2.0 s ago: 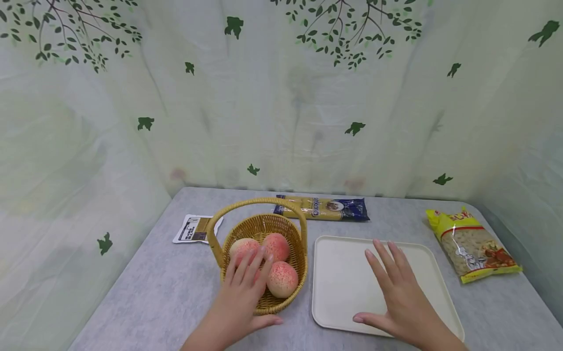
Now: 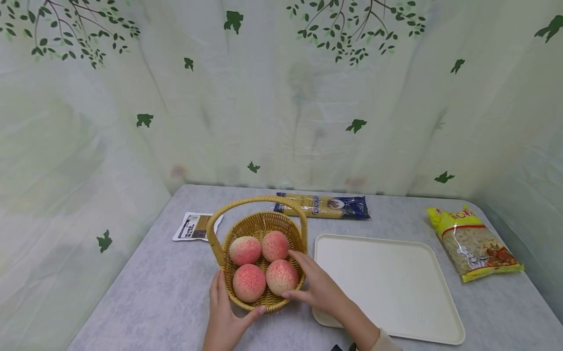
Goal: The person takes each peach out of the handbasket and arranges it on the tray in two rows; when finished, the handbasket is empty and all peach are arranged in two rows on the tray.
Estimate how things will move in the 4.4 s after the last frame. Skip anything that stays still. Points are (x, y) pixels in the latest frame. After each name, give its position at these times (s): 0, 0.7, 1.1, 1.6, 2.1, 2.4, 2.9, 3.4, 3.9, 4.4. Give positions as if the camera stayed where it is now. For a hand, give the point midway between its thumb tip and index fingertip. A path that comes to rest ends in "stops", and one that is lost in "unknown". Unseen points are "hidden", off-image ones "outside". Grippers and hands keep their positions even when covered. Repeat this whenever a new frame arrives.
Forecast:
pink and cream peach: (281, 277) (281, 278) (281, 278) (281, 275) (299, 265) (333, 254) (352, 254) stops
right hand: (277, 271) (270, 272) (267, 274) (270, 272) (292, 264) (325, 254) (343, 251) (341, 249) (341, 241) (297, 258)

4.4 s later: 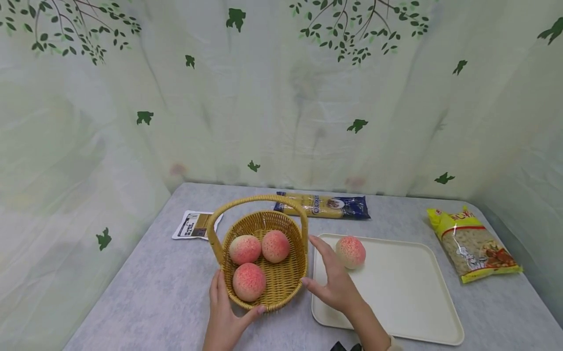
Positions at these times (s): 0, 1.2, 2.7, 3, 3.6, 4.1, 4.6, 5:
pink and cream peach: (249, 282) (249, 282) (249, 282) (249, 282) (250, 280) (267, 267) (344, 250) (381, 253)
right hand: (298, 257) (264, 262) (240, 273) (237, 276) (237, 275) (258, 265) (336, 247) (374, 246)

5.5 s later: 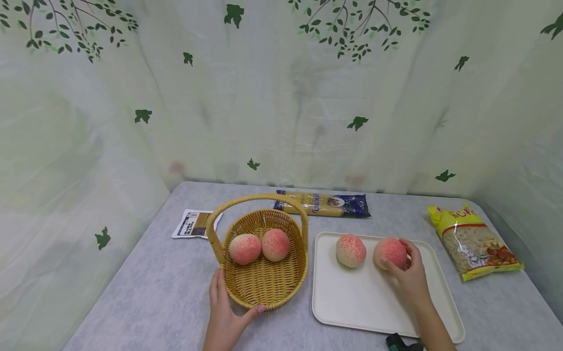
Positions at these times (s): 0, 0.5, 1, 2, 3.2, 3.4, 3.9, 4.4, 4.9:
right hand: (384, 247) (390, 247) (374, 239) (284, 255) (266, 240) (265, 238) (263, 236) stops

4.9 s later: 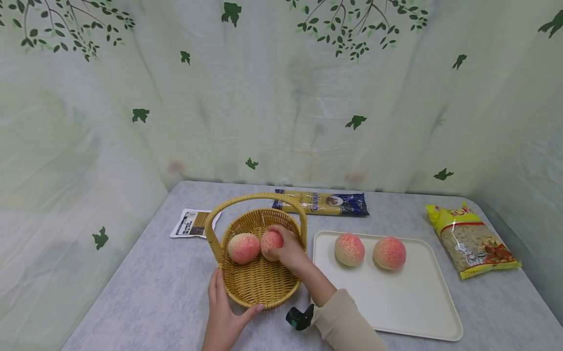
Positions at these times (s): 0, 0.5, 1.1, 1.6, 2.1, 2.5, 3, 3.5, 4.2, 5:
pink and cream peach: (273, 245) (271, 247) (320, 263) (351, 291) stops
right hand: (259, 238) (257, 241) (307, 260) (337, 283) (338, 283) (332, 271) (284, 261) (263, 258) (252, 255) (242, 260)

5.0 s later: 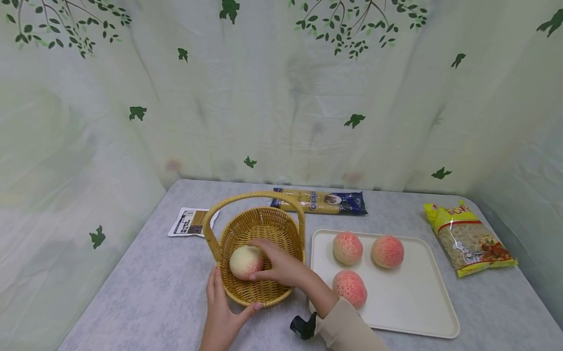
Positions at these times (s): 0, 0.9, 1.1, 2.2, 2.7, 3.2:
pink and cream peach: (246, 262) (246, 263) (246, 264) (252, 259) (339, 266) (392, 290)
right hand: (240, 259) (233, 262) (234, 261) (244, 254) (330, 261) (381, 278)

